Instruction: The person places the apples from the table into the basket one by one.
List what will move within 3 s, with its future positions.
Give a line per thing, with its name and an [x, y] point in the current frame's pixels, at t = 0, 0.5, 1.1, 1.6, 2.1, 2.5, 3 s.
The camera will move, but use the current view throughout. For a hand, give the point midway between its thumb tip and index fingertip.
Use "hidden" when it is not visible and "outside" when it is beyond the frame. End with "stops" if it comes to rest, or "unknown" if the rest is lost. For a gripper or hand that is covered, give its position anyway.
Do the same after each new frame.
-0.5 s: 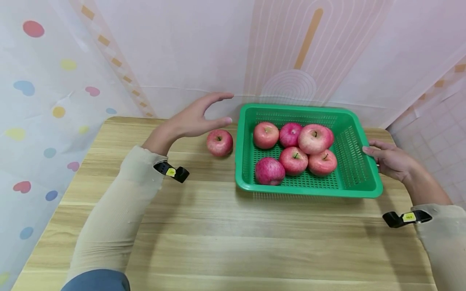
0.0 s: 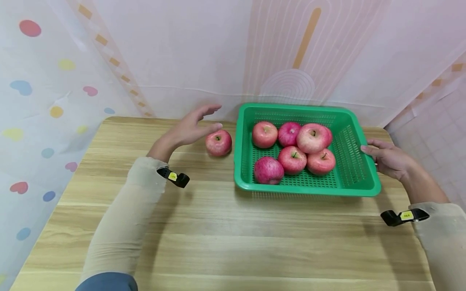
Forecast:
red apple: [218, 143] [218, 143] [219, 141] [220, 142] [218, 137] [213, 127] [218, 112]
left hand: [211, 117] [212, 129] [216, 137] [217, 140] [215, 135] [210, 124] [217, 112]

